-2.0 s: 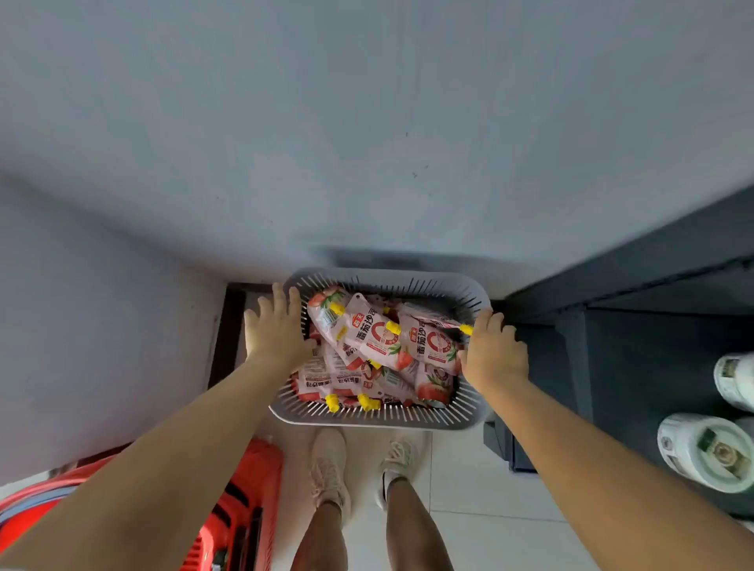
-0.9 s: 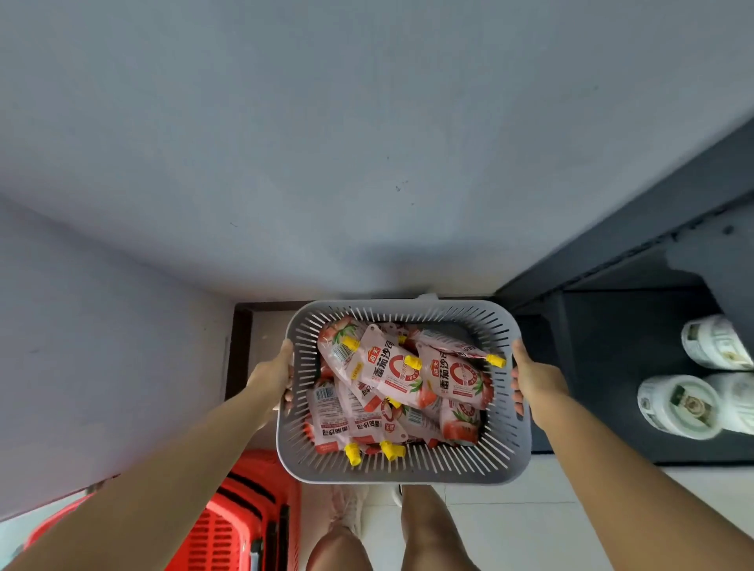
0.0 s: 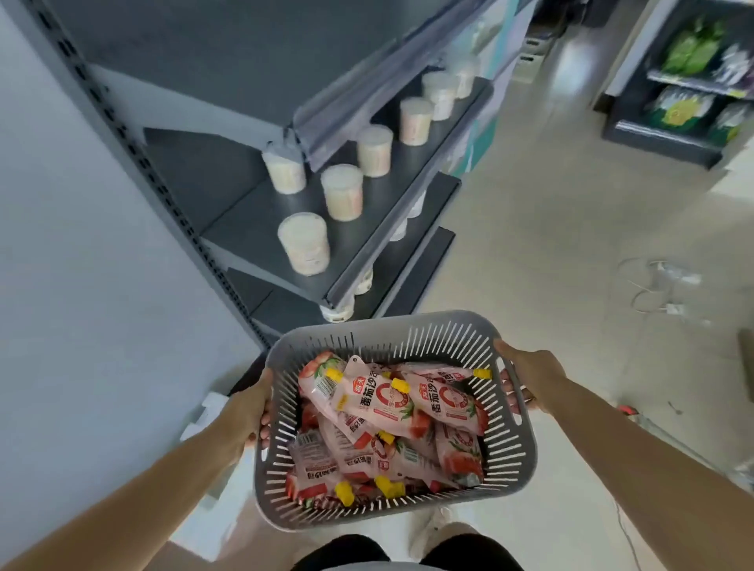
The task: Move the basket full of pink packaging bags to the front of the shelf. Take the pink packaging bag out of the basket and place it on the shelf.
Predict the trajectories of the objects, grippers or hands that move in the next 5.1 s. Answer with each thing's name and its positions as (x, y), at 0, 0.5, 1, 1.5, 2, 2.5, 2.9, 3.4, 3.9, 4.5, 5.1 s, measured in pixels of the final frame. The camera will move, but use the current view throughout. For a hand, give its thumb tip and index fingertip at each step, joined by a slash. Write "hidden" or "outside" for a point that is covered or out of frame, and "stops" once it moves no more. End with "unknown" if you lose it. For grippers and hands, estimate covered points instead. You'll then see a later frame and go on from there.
gray plastic basket: (395, 420) (580, 339) (634, 233) (692, 151) (735, 101) outside outside outside outside outside outside
left hand: (271, 364)/(269, 412) (475, 269)/(474, 296) (563, 171)/(556, 183) (635, 101)/(630, 110) (677, 67)/(676, 71) (719, 27)/(713, 31) (740, 27)/(740, 26) outside outside outside outside
right hand: (493, 341)/(501, 379) (693, 305)/(695, 346) (745, 222)/(730, 258) outside outside outside outside outside outside outside outside

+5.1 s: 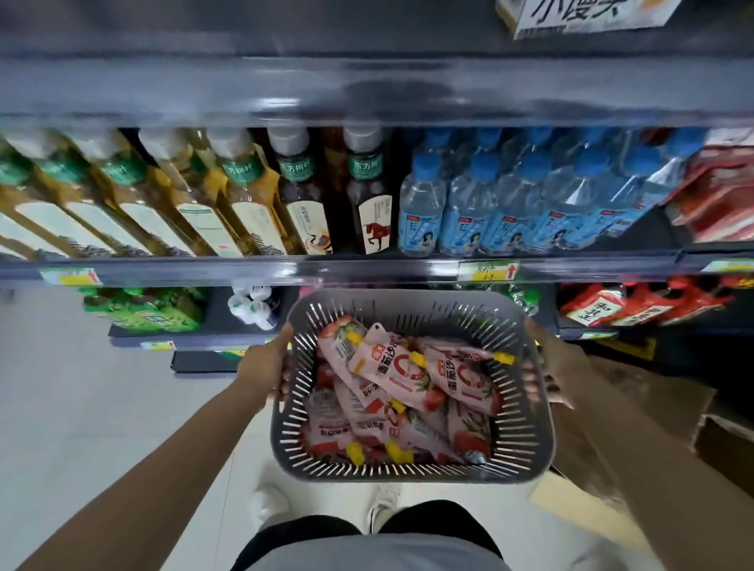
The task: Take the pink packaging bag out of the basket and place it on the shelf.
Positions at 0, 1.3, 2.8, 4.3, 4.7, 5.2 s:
pink ketchup pouch with yellow cap: (395, 370) (395, 370) (409, 364) (434, 373) (418, 372) (415, 374)
pink ketchup pouch with yellow cap: (461, 380) (453, 373) (485, 381) (485, 395) (481, 395) (483, 387)
left hand: (293, 323)/(290, 365) (335, 380)/(309, 348) (409, 363)/(404, 372) (454, 387)/(443, 337) (447, 380)/(417, 334) (452, 411)/(426, 337)
right hand: (522, 320)/(513, 362) (465, 419)/(439, 343) (461, 391)/(486, 361) (459, 398)/(504, 366) (459, 400)/(510, 362) (455, 393)/(510, 352)

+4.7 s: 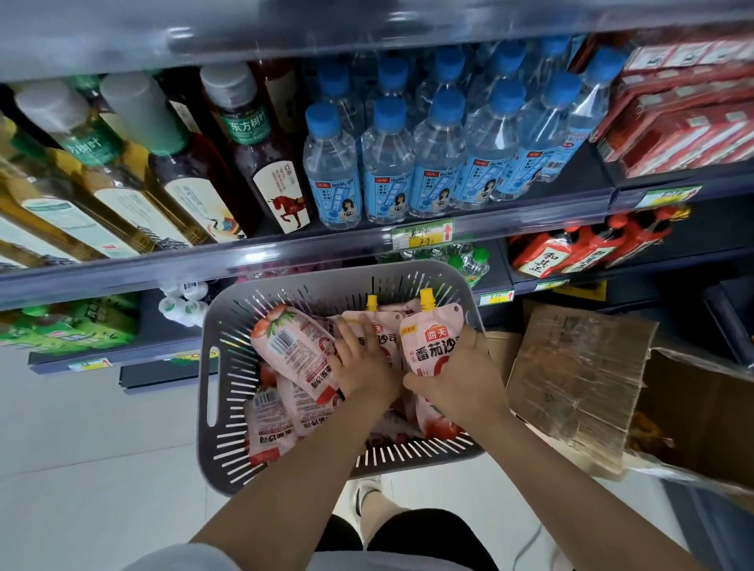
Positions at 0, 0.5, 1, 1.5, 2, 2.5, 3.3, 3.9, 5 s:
pink ketchup pouch with yellow cap: (379, 347) (373, 353) (225, 390) outside hidden outside outside outside outside
pink ketchup pouch with yellow cap: (434, 365) (433, 358) (340, 367) outside hidden outside outside outside hidden
left hand: (397, 355)/(360, 312) (402, 387)/(369, 314) (241, 410)/(260, 333) outside unknown
right hand: (404, 376)/(455, 327) (396, 371)/(453, 318) (286, 380)/(364, 311) outside unknown

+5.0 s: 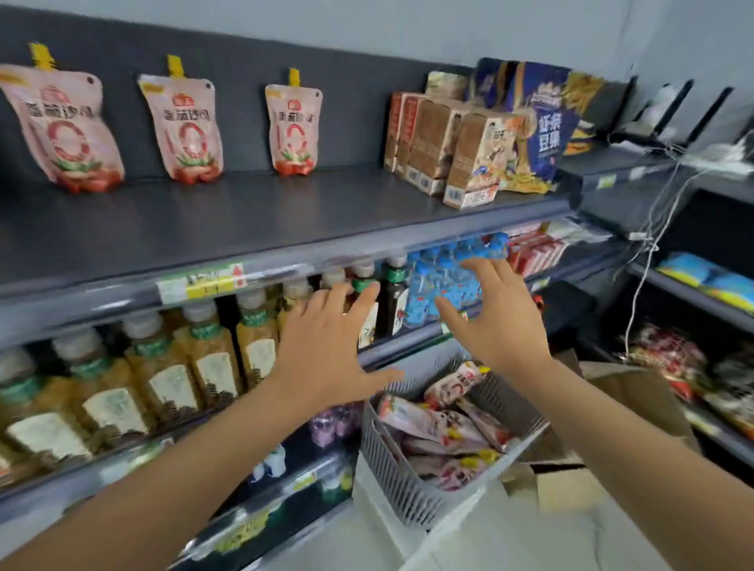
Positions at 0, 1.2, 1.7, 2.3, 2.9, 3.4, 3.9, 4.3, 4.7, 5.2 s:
pink ketchup pouch with yellow cap: hidden (429, 401) (437, 421) (447, 419) (435, 394) (297, 385) outside outside outside outside
pink ketchup pouch with yellow cap: hidden (491, 416) (485, 432) (483, 422) (463, 369) (359, 344) (33, 345) outside outside outside
left hand: (408, 368)/(375, 278) (434, 398)/(430, 396) (429, 411)/(427, 413) (467, 418)/(429, 430) (461, 403)/(403, 381) (337, 399)/(242, 364) outside outside outside outside
right hand: (440, 295)/(463, 259) (483, 422)/(489, 426) (467, 432)/(478, 439) (469, 428)/(473, 435) (454, 390)/(473, 358) (327, 383)/(363, 310) outside/(84, 281) outside outside/(12, 124) outside

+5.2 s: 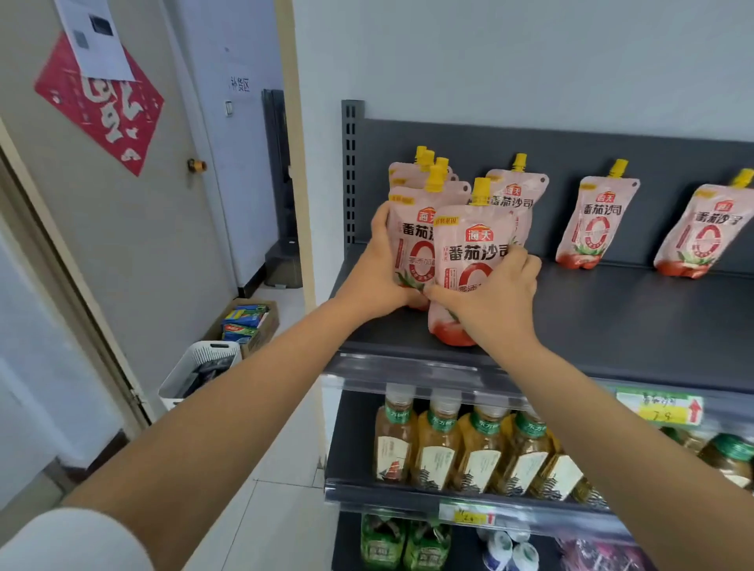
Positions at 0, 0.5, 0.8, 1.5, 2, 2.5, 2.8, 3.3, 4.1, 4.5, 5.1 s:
pink ketchup pouch with yellow cap: (470, 273) (435, 263) (439, 264) (452, 280) stops
left hand: (435, 293)/(391, 203) (347, 270)/(311, 208) (389, 267)/(342, 198) outside outside outside outside outside outside outside outside
right hand: (427, 286)/(500, 243) (387, 271)/(476, 238) (388, 286)/(484, 250) outside outside outside outside outside outside outside outside

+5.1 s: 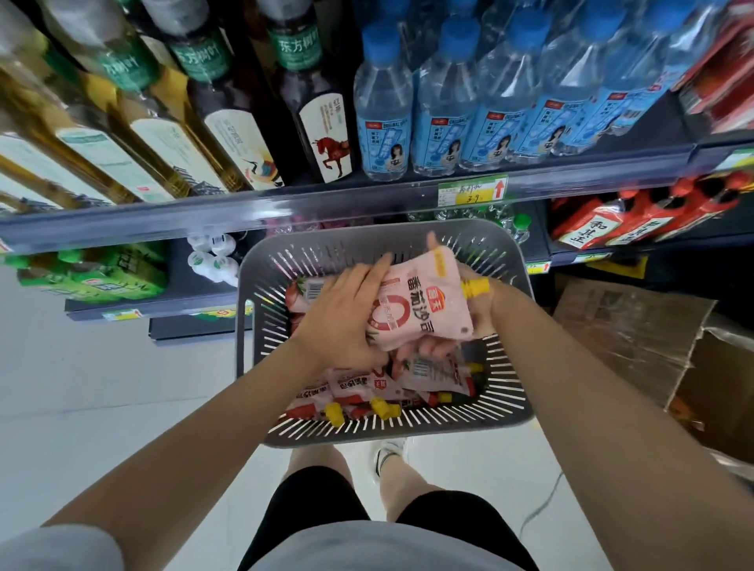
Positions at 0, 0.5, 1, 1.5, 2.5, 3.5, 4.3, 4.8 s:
pink ketchup pouch with yellow cap: (418, 300) (357, 295) (291, 289) outside hidden outside hidden outside
pink ketchup pouch with yellow cap: (446, 282) (454, 280) (458, 283) (191, 272) hidden outside outside outside
left hand: (394, 354)/(387, 257) (371, 356)/(317, 280) (314, 357)/(261, 277) outside unknown
right hand: (414, 251)/(402, 317) (391, 266)/(419, 280) (423, 265)/(465, 295) (84, 226)/(219, 224) unknown

